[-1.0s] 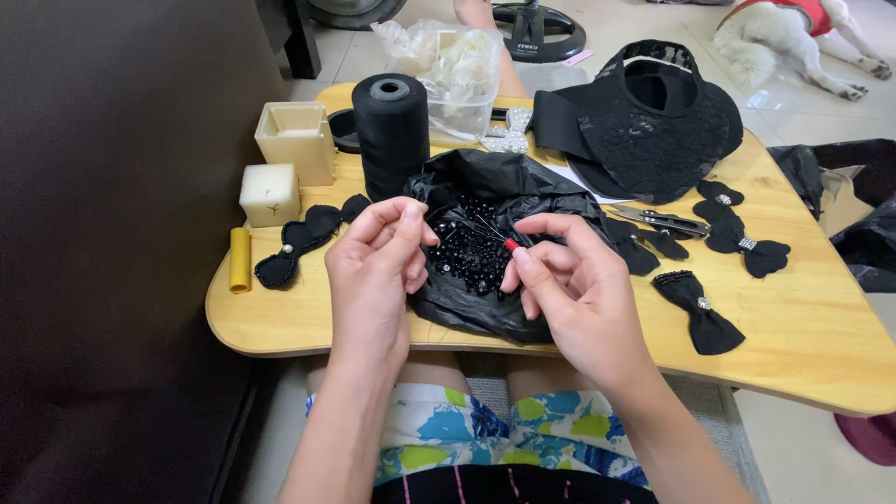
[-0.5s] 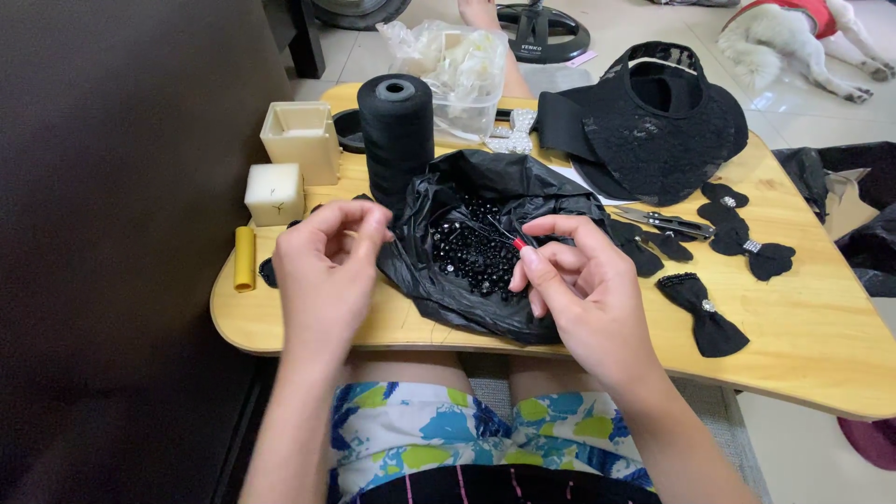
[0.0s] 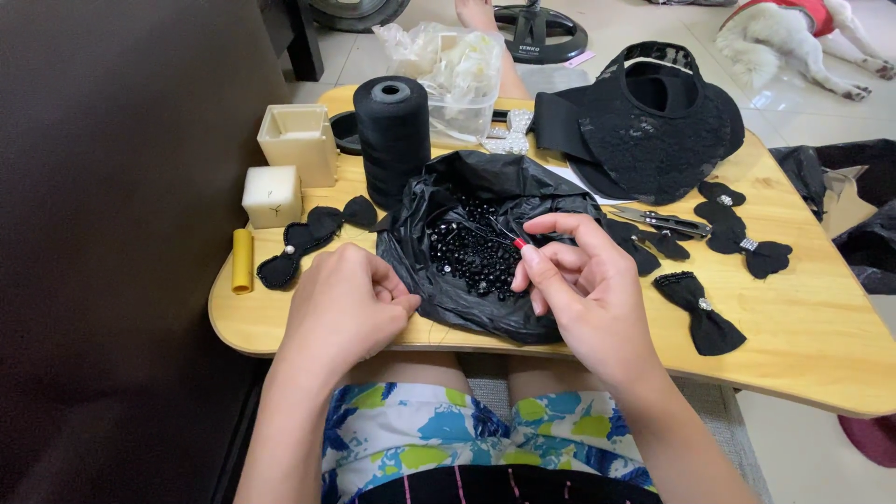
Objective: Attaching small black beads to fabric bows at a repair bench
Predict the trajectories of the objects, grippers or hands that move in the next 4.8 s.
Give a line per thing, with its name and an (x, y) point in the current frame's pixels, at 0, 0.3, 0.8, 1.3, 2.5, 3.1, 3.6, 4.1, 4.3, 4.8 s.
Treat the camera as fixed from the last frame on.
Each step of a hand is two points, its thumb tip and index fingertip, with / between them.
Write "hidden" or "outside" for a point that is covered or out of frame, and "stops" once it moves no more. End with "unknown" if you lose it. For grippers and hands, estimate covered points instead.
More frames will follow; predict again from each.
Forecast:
small red-handled hook needle: (519, 244) (524, 240) (579, 221) (586, 215) (588, 213) (641, 214) (608, 232) (584, 238) stops
thin thread with black beads: hidden hidden hidden hidden hidden hidden (569, 223) (552, 227) stops
left hand: (395, 309)/(403, 319) (443, 273)/(437, 277) (567, 267)/(551, 274) (535, 226)/(546, 221) (565, 242)/(570, 248) (598, 247)/(605, 250) (557, 227)/(558, 235) (541, 231)/(548, 231) (536, 229)/(543, 229) (543, 231)/(547, 228)
right hand: (529, 253)/(524, 227) (533, 249)/(530, 224) (589, 227)/(589, 202) (593, 218)/(570, 216) (585, 229)/(580, 229) (641, 227)/(627, 225) (612, 253)/(609, 233) (588, 259)/(588, 237) stops

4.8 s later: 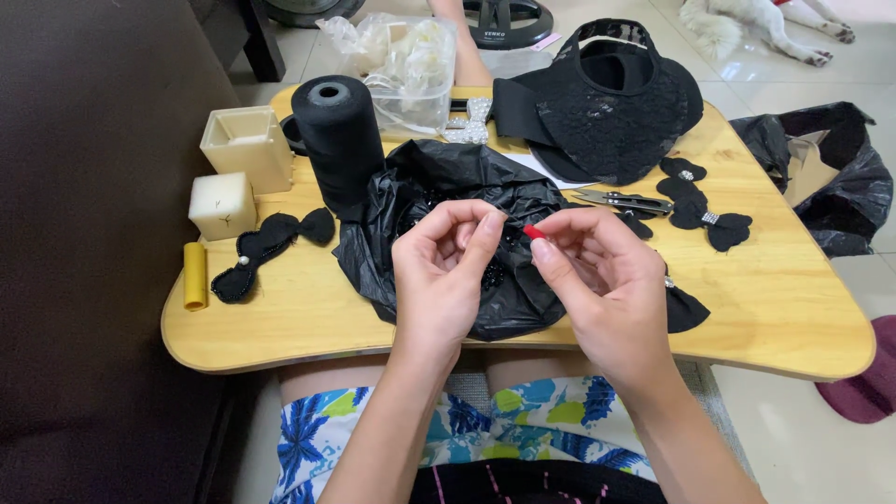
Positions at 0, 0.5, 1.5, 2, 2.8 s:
small red-handled hook needle: (532, 231) (529, 233) (520, 244) (516, 246) (525, 241)
thin thread with black beads: (505, 217) (509, 221) (508, 234) (442, 200) (510, 236)
left hand: (498, 224)/(501, 220) (500, 225)/(501, 219) (502, 231)/(507, 232) (473, 201)/(475, 201) (511, 255)/(508, 223)
right hand: (538, 254)/(538, 232) (534, 255)/(534, 234) (526, 265)/(523, 243) (532, 264)/(518, 252) (542, 251)/(524, 246)

